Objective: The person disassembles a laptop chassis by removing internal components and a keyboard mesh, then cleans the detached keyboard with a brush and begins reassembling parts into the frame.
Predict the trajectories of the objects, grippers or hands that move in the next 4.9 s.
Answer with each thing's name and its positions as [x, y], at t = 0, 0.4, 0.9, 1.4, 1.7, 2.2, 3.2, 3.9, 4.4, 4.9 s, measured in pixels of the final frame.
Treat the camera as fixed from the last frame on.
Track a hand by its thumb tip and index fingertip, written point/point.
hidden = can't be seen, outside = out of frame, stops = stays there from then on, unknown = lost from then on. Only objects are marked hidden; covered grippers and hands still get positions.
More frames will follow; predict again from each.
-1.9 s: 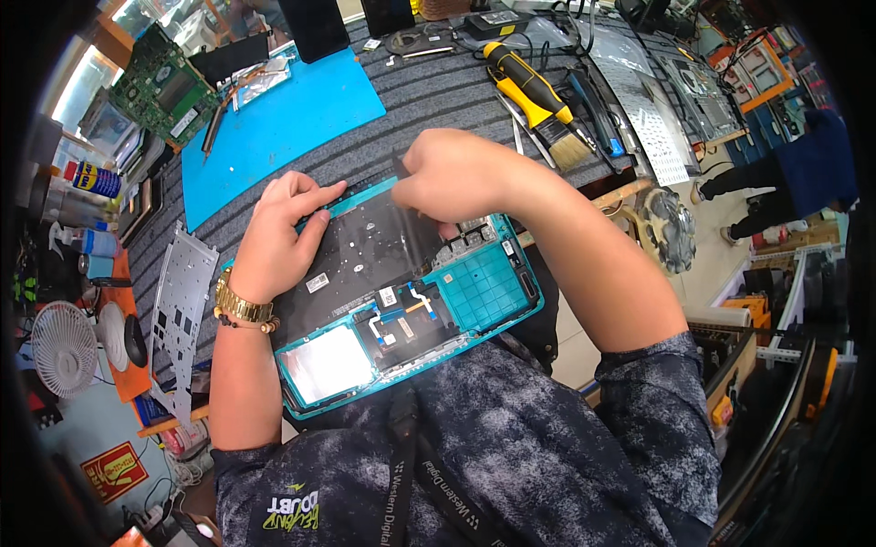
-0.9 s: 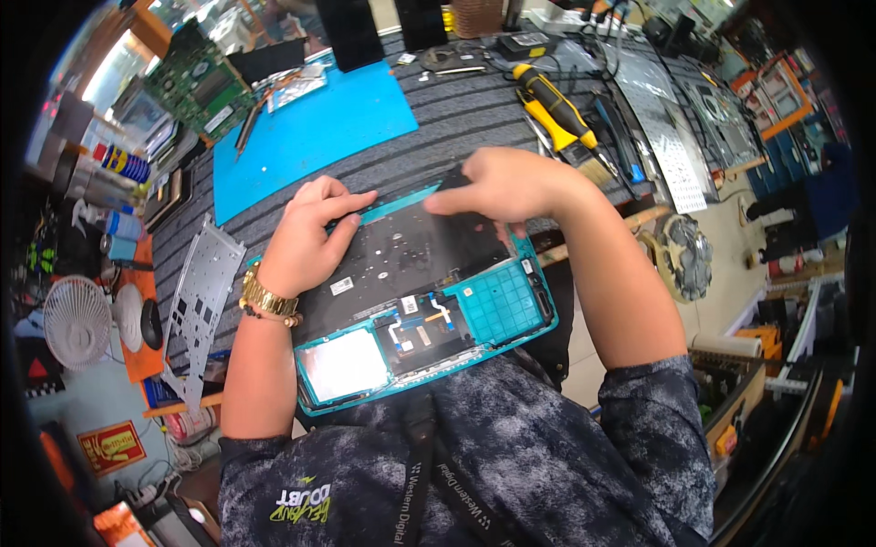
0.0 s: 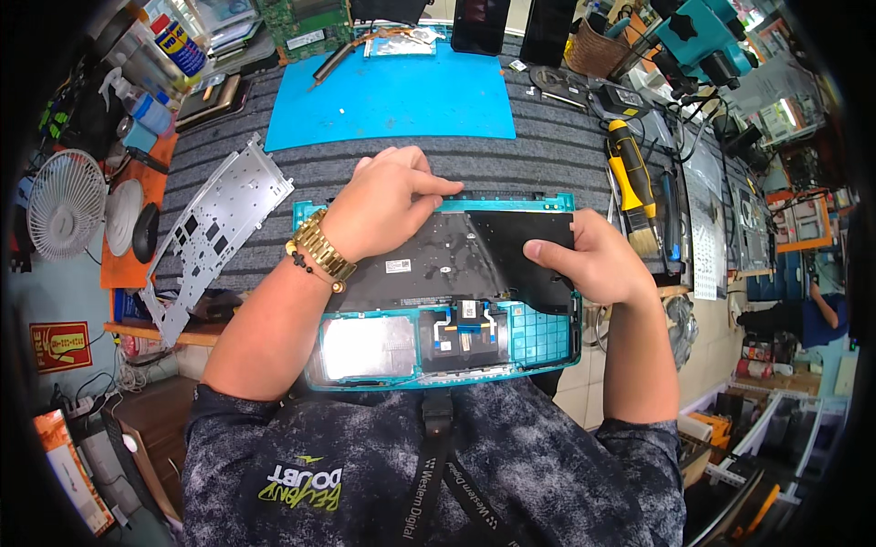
left hand: [432, 202]/[456, 189] [434, 203]/[457, 189] [428, 199]/[456, 190] [438, 255]/[453, 238] [455, 329]/[467, 308] [462, 349]/[479, 310] [455, 367]/[479, 315] stops
right hand: [532, 249]/[548, 265] [534, 253]/[535, 260] [541, 258]/[527, 254] [541, 250]/[529, 247] [541, 247]/[531, 243] [540, 245]/[533, 245] [527, 220]/[522, 229] [519, 328]/[503, 268] [472, 286]/[484, 292] [470, 274]/[474, 270]

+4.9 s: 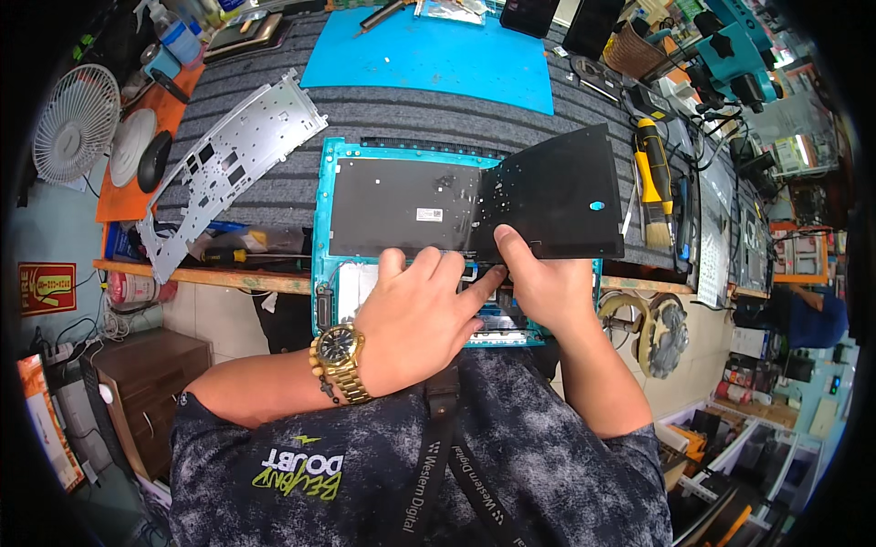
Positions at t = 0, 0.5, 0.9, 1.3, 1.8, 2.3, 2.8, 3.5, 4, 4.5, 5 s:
black and white keyboard backlight sheet: [475, 209] [473, 206] [469, 202] [471, 206] [471, 203] [476, 202] [466, 199] [476, 189] [468, 182] [458, 188] [460, 188]
left hand: [475, 322]/[502, 277] [478, 323]/[500, 281] [477, 323]/[495, 282] [474, 319]/[490, 286] [472, 315]/[471, 301] [469, 315]/[477, 295] [472, 321]/[467, 308] stops
right hand: [504, 232]/[507, 229] [504, 231]/[506, 231] [502, 236]/[502, 235] [488, 241]/[494, 235] [475, 266]/[486, 238] [479, 225]/[494, 218] [460, 226]/[466, 222] [448, 227]/[451, 229] [437, 217]/[452, 223] [412, 243]/[451, 246] [423, 222]/[432, 217]

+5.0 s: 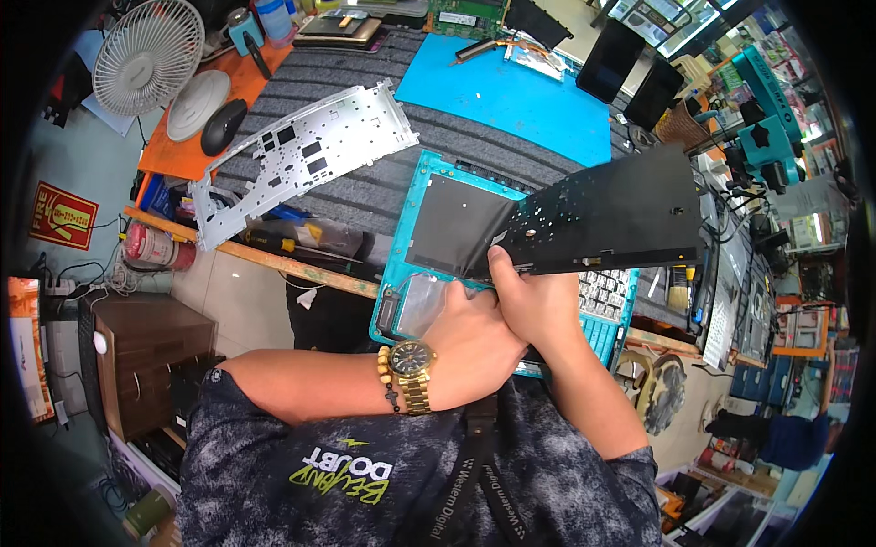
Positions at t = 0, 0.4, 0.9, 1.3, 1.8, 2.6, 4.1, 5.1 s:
black and white keyboard backlight sheet: [534, 230] [541, 224] [544, 228] [543, 228] [534, 230] [540, 211] [563, 204] [554, 212]
left hand: [515, 349]/[516, 341] [518, 348]/[519, 339] [516, 350]/[516, 341] [518, 346]/[521, 332] [514, 345]/[511, 344] [520, 348]/[517, 342] [497, 289]/[475, 282] [445, 164]/[466, 154]
right hand: [497, 253]/[502, 250] [500, 248]/[504, 245] [502, 242]/[504, 241] [501, 243]/[505, 242] [472, 257]/[492, 281] [495, 221]/[488, 241] [564, 194]/[545, 221] [514, 257]/[513, 242]

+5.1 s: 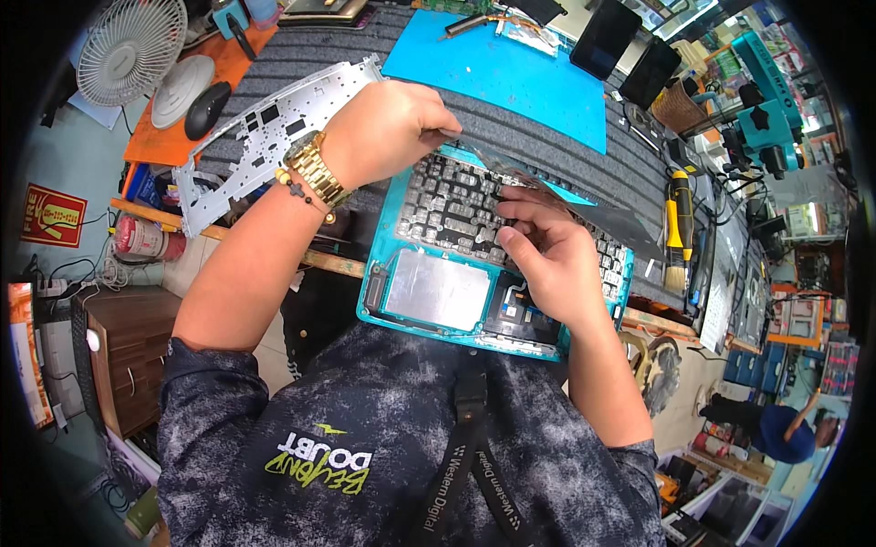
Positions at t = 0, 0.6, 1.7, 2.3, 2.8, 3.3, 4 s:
black and white keyboard backlight sheet: [547, 186] [547, 185] [671, 86] [691, 159] [711, 225] [722, 250] [744, 379]
left hand: [434, 137]/[455, 127] [434, 134]/[455, 125] outside [762, 25]/[742, 29] [792, 69]/[771, 103] [799, 126]/[776, 148] [545, 49]/[545, 66]
right hand: [507, 232]/[505, 217] [502, 236]/[507, 211] [680, 228]/[695, 188] [650, 248]/[643, 182] [680, 261]/[681, 221] [689, 280]/[691, 241] [748, 400]/[757, 385]

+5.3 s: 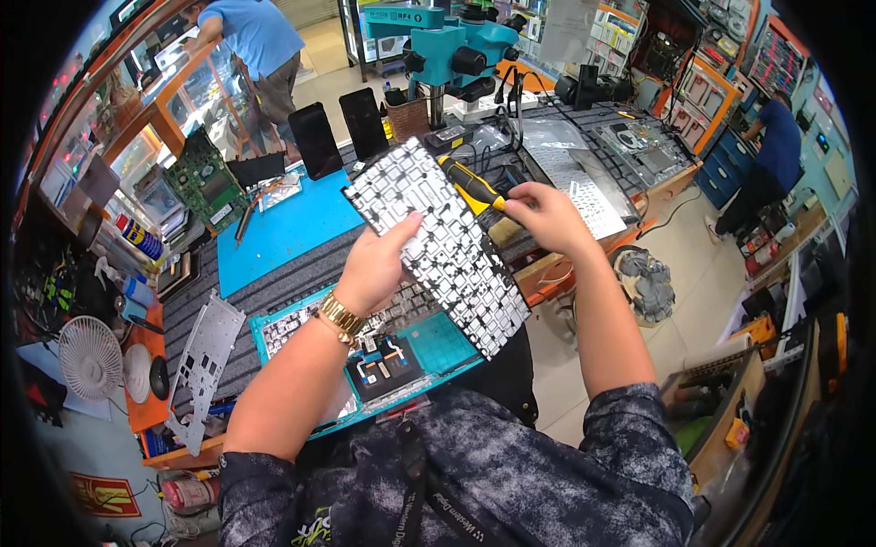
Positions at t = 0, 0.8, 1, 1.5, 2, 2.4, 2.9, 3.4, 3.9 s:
black and white keyboard backlight sheet: [441, 246] [469, 233] [529, 246] [597, 323] [592, 289] [577, 255] [558, 218] [552, 231] [541, 218]
yellow-handled paintbrush: [485, 212] [591, 188] [671, 225] [650, 258] [697, 245] [645, 268] [640, 277] [612, 240] [615, 266]
left hand: [416, 216]/[428, 206] [454, 220]/[465, 210] [528, 234]/[537, 221] [593, 281]/[599, 258] [586, 259]/[595, 246] [562, 231]/[568, 219] [535, 191]/[551, 187] [533, 208]/[550, 208] [517, 176]/[531, 173]
right hand: [509, 209]/[513, 201] [586, 188]/[583, 183] [668, 218]/[675, 207] [658, 245]/[667, 236] [676, 237]/[680, 234] [643, 252]/[648, 250] [624, 262]/[624, 263] [625, 226]/[631, 211] [596, 253]/[594, 242]

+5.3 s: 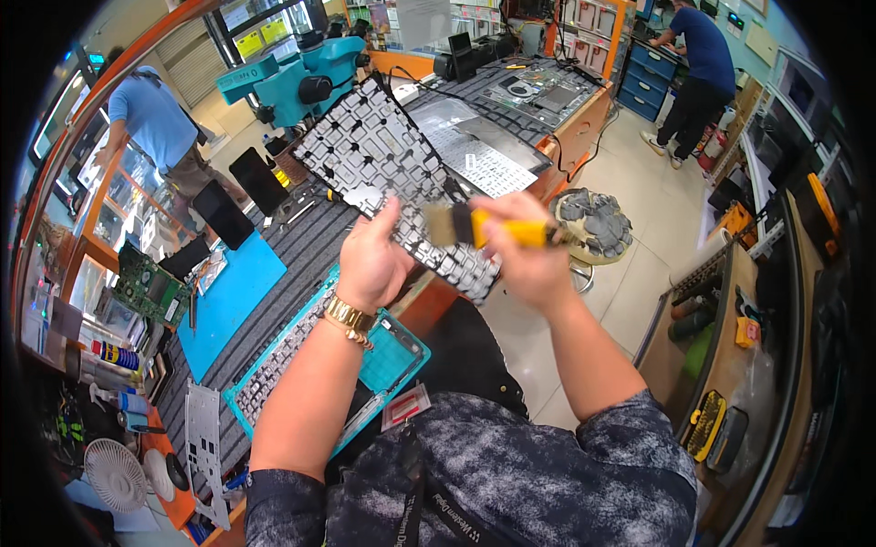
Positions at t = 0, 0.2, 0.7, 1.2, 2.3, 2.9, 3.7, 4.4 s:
black and white keyboard backlight sheet: [404, 185] [384, 183] [365, 183] [383, 206] [393, 209] [208, 277] [275, 316] [305, 287]
yellow-handled paintbrush: [490, 228] [498, 239] [505, 256] [542, 234] [520, 293] [468, 159] [448, 189] [448, 189]
left hand: [394, 196]/[412, 180] [377, 190]/[397, 177] [354, 193]/[371, 182] [372, 215]/[383, 213] [380, 216]/[390, 208] [187, 297]/[192, 270] [262, 331]/[264, 295] [206, 372]/[209, 340]
right hand: [498, 226]/[486, 211] [509, 225]/[496, 207] [491, 255]/[483, 245] [534, 231]/[527, 223] [516, 280]/[511, 275] [447, 148]/[463, 159] [343, 348]/[302, 311] [331, 290]/[301, 300]

